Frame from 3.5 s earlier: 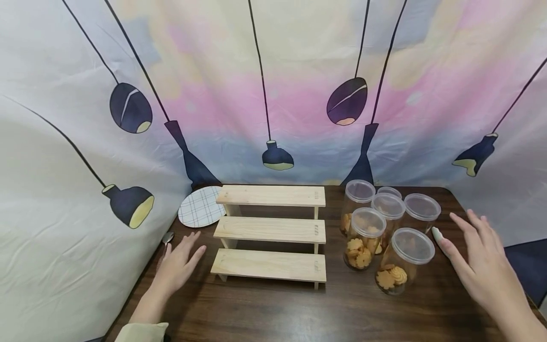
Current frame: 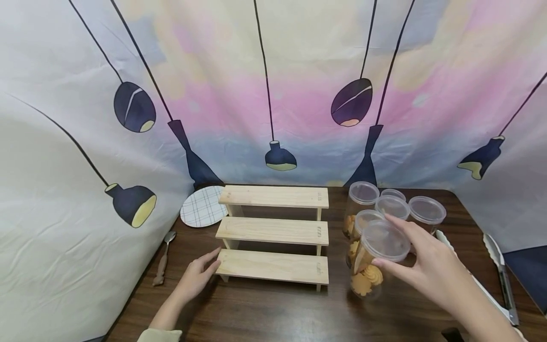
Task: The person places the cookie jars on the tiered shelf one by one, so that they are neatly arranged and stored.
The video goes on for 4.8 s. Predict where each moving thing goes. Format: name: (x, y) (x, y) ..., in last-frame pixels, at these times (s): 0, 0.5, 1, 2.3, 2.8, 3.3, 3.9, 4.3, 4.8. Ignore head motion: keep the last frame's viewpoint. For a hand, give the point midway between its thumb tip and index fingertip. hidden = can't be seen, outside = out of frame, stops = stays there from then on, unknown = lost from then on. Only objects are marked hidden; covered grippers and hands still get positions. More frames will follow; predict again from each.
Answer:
tall clear jar of golden swirl cookies: (376, 260) (358, 251) (334, 239) (275, 197) (257, 179) (250, 167) stops
right hand: (371, 238) (353, 231) (328, 217) (262, 175) (245, 154) (233, 142) (235, 139) (236, 139) (244, 130)

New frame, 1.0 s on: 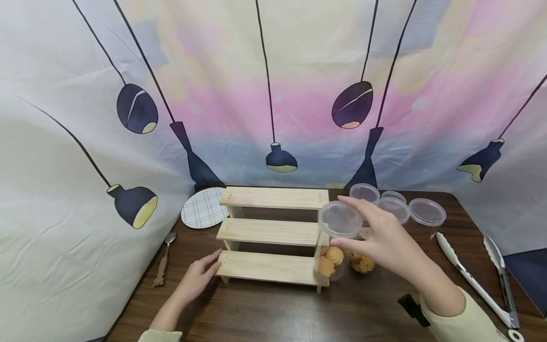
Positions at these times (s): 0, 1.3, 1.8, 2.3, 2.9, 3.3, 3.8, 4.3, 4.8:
tall clear jar of golden swirl cookies: (335, 240) (276, 198) (258, 180) (251, 168) stops
right hand: (329, 218) (263, 176) (247, 155) (235, 144) (236, 141) (237, 141) (246, 131) (262, 125) (308, 146)

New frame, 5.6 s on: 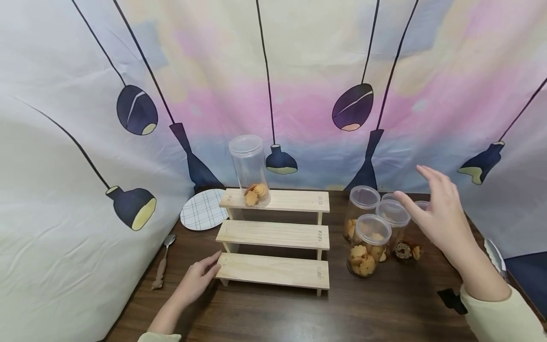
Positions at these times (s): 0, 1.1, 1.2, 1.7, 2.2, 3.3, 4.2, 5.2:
tall clear jar with nut-topped ring cookie: (415, 235) (415, 235) (415, 235) (419, 232) (419, 232) (436, 239) (435, 258) (403, 257)
right hand: (401, 179) (423, 212) (423, 213) (422, 214) (422, 214) (438, 218) (431, 233) (397, 234)

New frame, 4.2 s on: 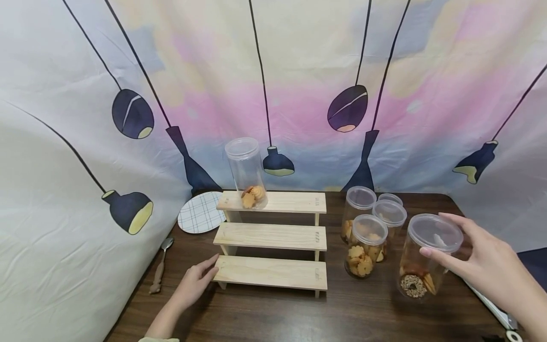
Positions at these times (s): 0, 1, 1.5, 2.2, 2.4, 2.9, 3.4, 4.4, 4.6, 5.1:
tall clear jar with nut-topped ring cookie: (426, 257) (394, 258) (374, 249) (352, 232) (346, 226) (330, 213) (318, 197) (300, 175) stops
right hand: (426, 233) (392, 234) (372, 229) (352, 210) (346, 204) (331, 190) (316, 176) (294, 149) (292, 146) (290, 144)

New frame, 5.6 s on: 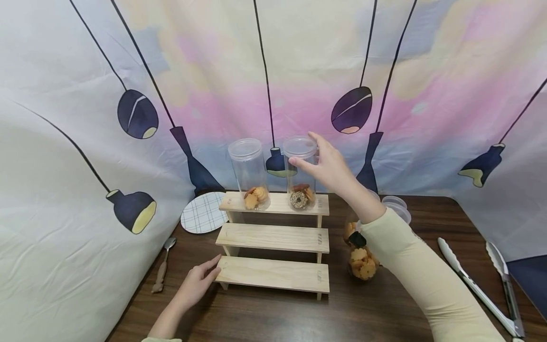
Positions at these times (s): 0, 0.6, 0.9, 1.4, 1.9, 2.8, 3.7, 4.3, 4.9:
right hand: (293, 144) (296, 142) (306, 140) (331, 156) (356, 184) (375, 225) (374, 235) (363, 235) (360, 233)

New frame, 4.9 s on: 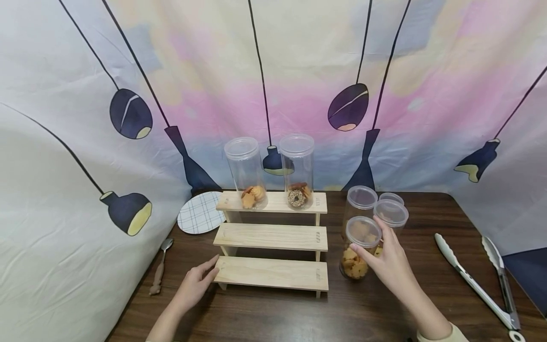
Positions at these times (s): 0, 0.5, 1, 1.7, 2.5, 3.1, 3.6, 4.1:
medium clear jar of flower-shaped cookies: (359, 248) (360, 248) (364, 250) (368, 256) (357, 261) (329, 262) (313, 256) (293, 250)
right hand: (358, 231) (358, 231) (362, 231) (366, 235) (353, 240) (325, 244) (305, 238) (284, 232)

